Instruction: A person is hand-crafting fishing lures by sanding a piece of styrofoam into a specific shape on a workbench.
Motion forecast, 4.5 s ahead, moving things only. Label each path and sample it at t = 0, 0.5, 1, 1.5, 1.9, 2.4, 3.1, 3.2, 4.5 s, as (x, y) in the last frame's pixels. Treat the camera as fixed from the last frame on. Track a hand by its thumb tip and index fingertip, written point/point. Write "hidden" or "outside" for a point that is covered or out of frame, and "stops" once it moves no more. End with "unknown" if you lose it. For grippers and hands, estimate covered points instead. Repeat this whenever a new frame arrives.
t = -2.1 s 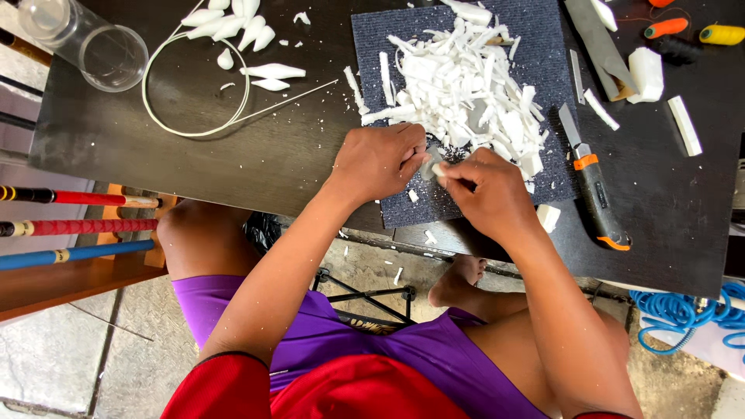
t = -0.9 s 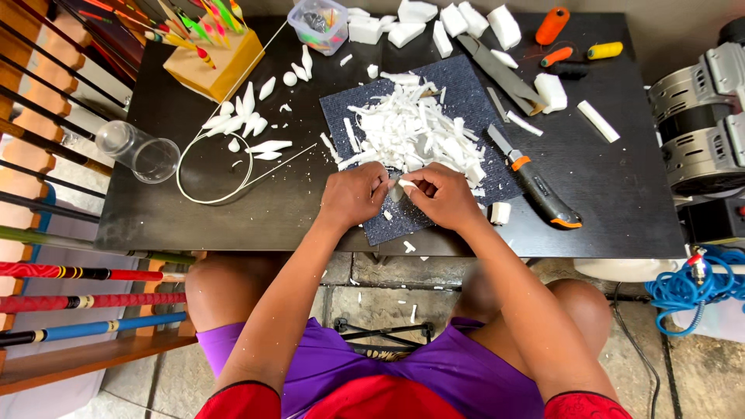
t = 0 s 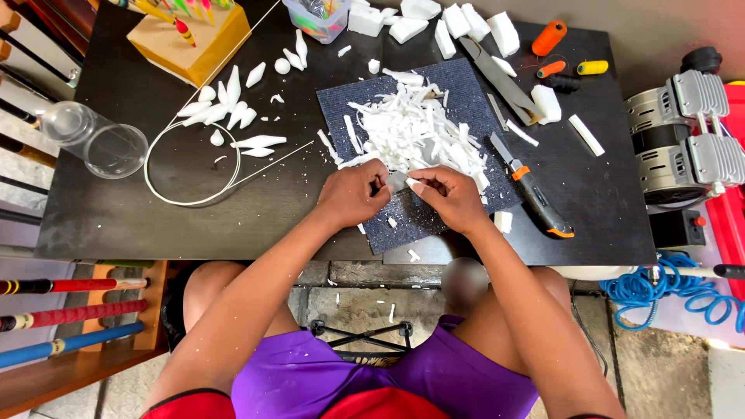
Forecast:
small tapered white styrofoam piece: (413, 183) (409, 182) (410, 182) (413, 182) (422, 178) (416, 190) (410, 194) (409, 193) (401, 200)
left hand: (389, 192)/(383, 185) (385, 171)/(391, 190) (389, 178)/(390, 191) (388, 180)/(389, 174) (391, 172)/(394, 174) (387, 181)/(389, 186) (389, 182)/(384, 188) (389, 182)/(385, 186) (388, 183)/(390, 176)
right hand: (415, 188)/(413, 175) (410, 189)/(408, 173) (409, 189)/(408, 172) (412, 188)/(411, 171) (424, 185)/(422, 167) (416, 194)/(415, 179) (411, 198)/(409, 185) (409, 198)/(408, 184) (407, 207)/(406, 199)

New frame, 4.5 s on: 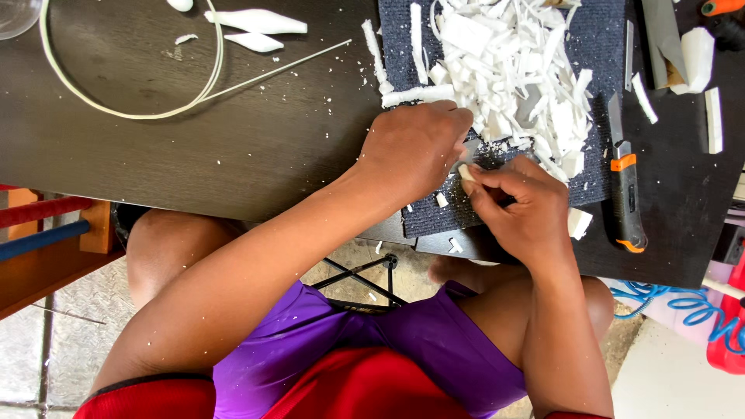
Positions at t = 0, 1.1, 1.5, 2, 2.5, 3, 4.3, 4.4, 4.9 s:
small tapered white styrofoam piece: (466, 172) (487, 151) (489, 134) (482, 135) (513, 150) (531, 148) (527, 166) (530, 166) (549, 165)
small gray sandpaper piece: (468, 151) (482, 152) (487, 152) (556, 142) (519, 146) (485, 150) (485, 150) (487, 150) (504, 154)
left hand: (456, 144)/(461, 133) (478, 162)/(488, 143) (485, 147)/(487, 132) (478, 148)/(481, 122) (496, 177)/(500, 139) (459, 138)/(463, 128) (460, 132)/(471, 112) (475, 159)/(480, 128) (489, 142)/(501, 132)
right hand: (470, 183)/(475, 173) (515, 153)/(505, 132) (511, 173)/(512, 136) (583, 142)/(594, 117) (528, 156)/(524, 132) (543, 155)/(539, 133) (516, 172)/(536, 149) (521, 173)/(540, 150) (542, 171)/(553, 150)

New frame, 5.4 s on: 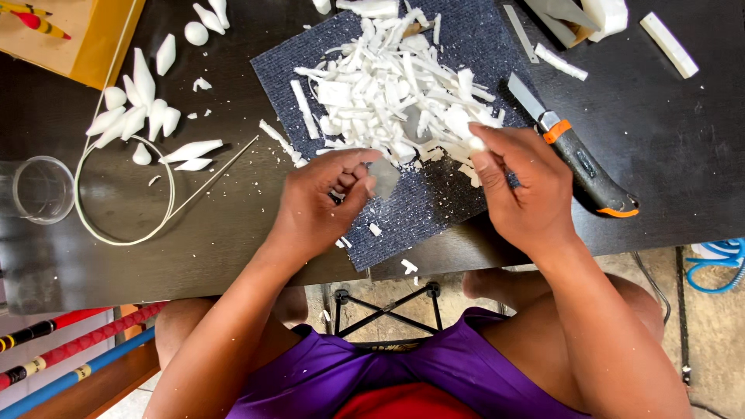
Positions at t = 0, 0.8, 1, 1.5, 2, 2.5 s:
small tapered white styrofoam piece: (476, 144) (442, 179) (420, 184) (392, 189) stops
left hand: (364, 179)/(373, 154) (382, 191)/(387, 169) (397, 196)/(401, 172) (386, 199)/(384, 175) stops
right hand: (485, 148)/(473, 125) (442, 186)/(449, 164) (423, 196)/(435, 175) (411, 195)/(411, 156) (403, 199)/(403, 166) (398, 194)/(397, 168)

